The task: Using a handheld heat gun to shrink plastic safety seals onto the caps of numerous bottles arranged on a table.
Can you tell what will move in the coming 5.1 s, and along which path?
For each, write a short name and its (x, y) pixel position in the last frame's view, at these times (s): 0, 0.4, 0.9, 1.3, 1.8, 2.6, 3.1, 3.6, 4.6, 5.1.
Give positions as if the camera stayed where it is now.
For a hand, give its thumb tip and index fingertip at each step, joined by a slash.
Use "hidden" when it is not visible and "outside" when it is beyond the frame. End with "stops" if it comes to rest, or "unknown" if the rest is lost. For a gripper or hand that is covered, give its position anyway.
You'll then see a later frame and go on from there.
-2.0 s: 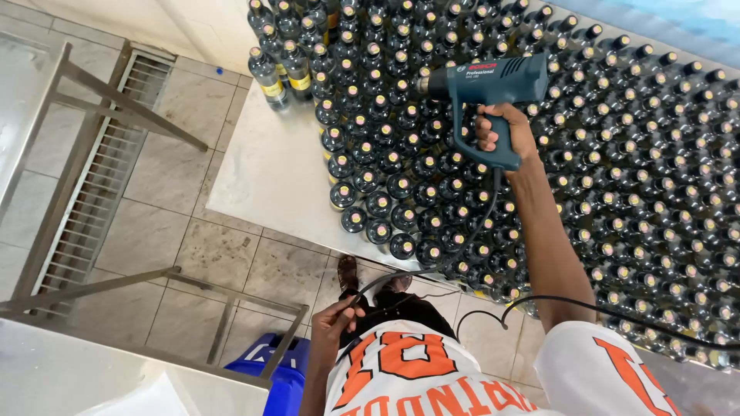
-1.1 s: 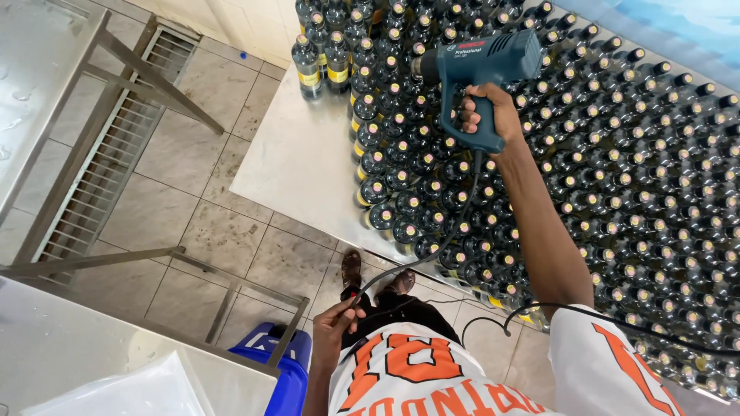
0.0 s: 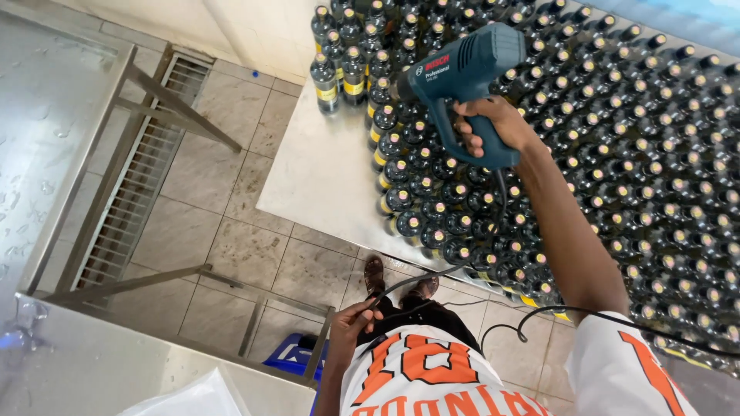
teal Bosch heat gun: (462, 74) outside outside outside (640, 398) (657, 361) (681, 328) (704, 289) (727, 213) (701, 182)
black power cord: (439, 273) (532, 345) outside outside outside (480, 359) (489, 339) (502, 326) (517, 290) (512, 286)
left hand: (370, 311)/(376, 299) (414, 309)/(422, 303) (487, 358)/(497, 352) (472, 377)/(480, 369) (455, 352)/(462, 344) (426, 298)/(429, 287) (416, 292)/(418, 280) (428, 294)/(427, 282) stops
right hand: (456, 110)/(465, 122) outside outside outside outside/(606, 408) (619, 368)/(615, 365) (645, 335)/(636, 339) (672, 301)/(664, 298) (704, 225)/(699, 225) (681, 197)/(676, 197)

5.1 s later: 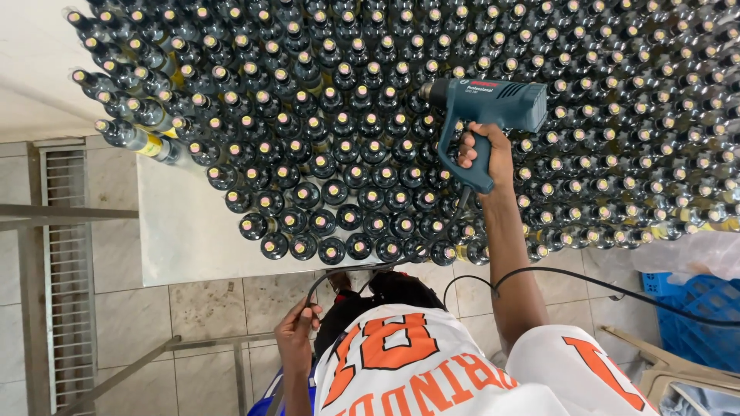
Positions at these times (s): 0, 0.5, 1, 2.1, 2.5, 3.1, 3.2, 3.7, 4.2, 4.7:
teal Bosch heat gun: (486, 106) (447, 94) (405, 91) (305, 88) (289, 103) (243, 105) (234, 106) (191, 112) (466, 108) (560, 319)
black power cord: (391, 265) (378, 269) (364, 273) (330, 273) (331, 285) (307, 286) (303, 285) (290, 288) (386, 291) (401, 372)
left hand: (308, 309)/(311, 296) (302, 317)/(305, 303) (292, 328)/(295, 314) (272, 353)/(275, 338) (266, 353)/(271, 338) (251, 367)/(255, 349) (250, 369)/(253, 351) (243, 372)/(246, 355) (278, 334)/(289, 320) (323, 306)/(334, 298)
right hand: (476, 127)/(473, 129) (446, 115)/(441, 115) (408, 110)/(402, 113) (310, 106)/(307, 109) (299, 124)/(295, 127) (253, 126)/(252, 127) (246, 126)/(245, 128) (204, 132)/(204, 134) (480, 147)/(459, 143) (553, 350)/(535, 341)

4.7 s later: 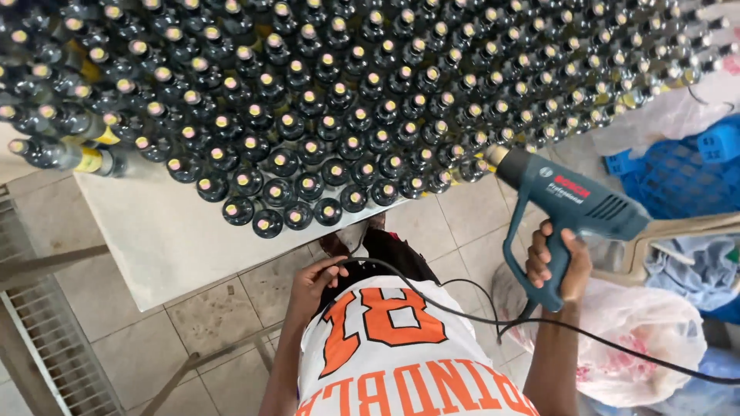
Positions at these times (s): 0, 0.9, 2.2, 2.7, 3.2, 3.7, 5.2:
teal Bosch heat gun: (567, 202) (493, 186) (437, 75) (422, 40) (388, 27) (361, 22) (339, 32)
black power cord: (430, 302) (395, 290) (371, 233) (371, 220) (364, 217) (359, 219) (367, 224)
left hand: (335, 266)/(343, 255) (305, 276)/(308, 262) (290, 288)/(289, 274) (297, 289)/(297, 275) (298, 291)/(294, 277) (300, 294)/(297, 281) (301, 285)/(306, 276)
right hand: (567, 232)/(548, 230) (488, 213)/(478, 211) (432, 101)/(424, 107) (422, 61)/(415, 68) (389, 50)/(384, 59) (367, 47)/(362, 57) (347, 63)/(346, 73)

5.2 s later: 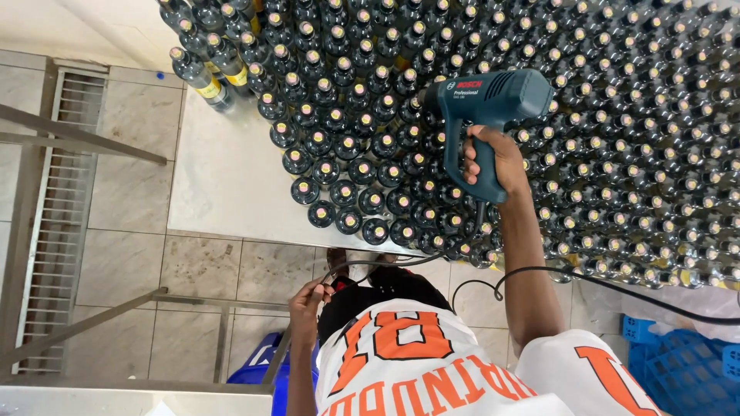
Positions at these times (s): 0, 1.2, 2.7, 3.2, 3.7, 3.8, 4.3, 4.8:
teal Bosch heat gun: (483, 104) (496, 120) (427, 99) (407, 93) (493, 92) (557, 105) (605, 161) (548, 113)
black power cord: (405, 263) (501, 272) (410, 244) (400, 242) (407, 244) (429, 249) (467, 266) (452, 255)
left hand: (321, 285)/(328, 279) (380, 108)/(355, 72) (378, 275)/(390, 271) (365, 275)/(376, 271) (364, 278)/(375, 269) (376, 277)/(388, 270) (397, 281)/(406, 280) (391, 281)/(399, 278)
right hand: (475, 130)/(469, 136) (483, 144)/(478, 144) (428, 120)/(420, 120) (409, 115)/(401, 116) (480, 119)/(470, 118) (542, 134)/(529, 130) (596, 183)/(585, 178) (541, 134)/(533, 137)

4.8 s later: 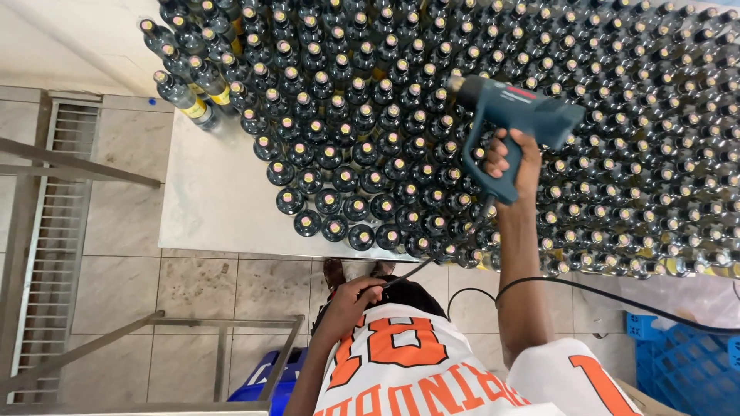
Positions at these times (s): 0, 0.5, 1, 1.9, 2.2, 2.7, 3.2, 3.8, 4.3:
teal Bosch heat gun: (515, 113) (426, 45) (438, 56) (533, 146) (503, 140) (584, 296) (521, 325) (506, 292) (496, 257)
black power cord: (437, 257) (391, 219) (406, 230) (426, 271) (429, 288) (456, 368) (421, 389) (410, 369) (379, 329)
left hand: (379, 286)/(387, 283) (365, 282)/(371, 263) (362, 283)/(370, 267) (353, 292)/(368, 282) (347, 301)/(359, 287) (393, 314)/(409, 311) (383, 316)/(401, 318) (358, 299)/(377, 297) (315, 288)/(328, 279)
right hand: (510, 134)/(503, 137) (415, 62)/(412, 70) (432, 80)/(427, 88) (533, 163)/(520, 160) (508, 166)/(492, 165) (578, 325)/(561, 319) (519, 352)/(506, 348) (501, 318)/(491, 313) (486, 279)/(477, 273)

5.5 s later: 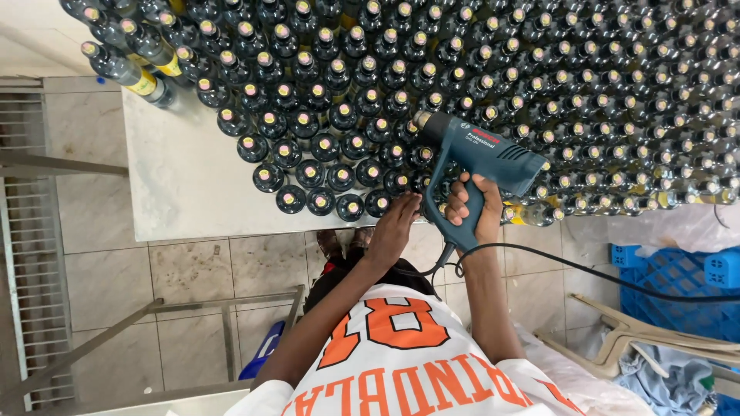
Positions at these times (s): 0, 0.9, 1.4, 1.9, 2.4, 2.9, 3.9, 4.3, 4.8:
teal Bosch heat gun: (481, 155) (440, 114) (407, 109) (361, 97) (298, 91) (222, 88) (465, 283) (469, 299) (471, 268)
black power cord: (437, 267) (422, 246) (413, 244) (378, 245) (326, 243) (285, 244) (373, 346) (380, 365) (373, 343)
left hand: (415, 212)/(419, 190) (417, 214)/(419, 195) (416, 214)/(413, 197) (391, 242)/(401, 223) (276, 266)/(296, 267) (244, 286)/(254, 293) (320, 296)/(321, 301) (339, 309)/(338, 309) (325, 289)/(324, 295)
right hand: (474, 179)/(465, 175) (437, 140)/(428, 139) (406, 137)/(397, 136) (362, 124)/(353, 122) (303, 118)/(293, 118) (231, 116)/(224, 115) (458, 325)/(447, 310) (461, 336)/(453, 324) (458, 300)/(452, 290)

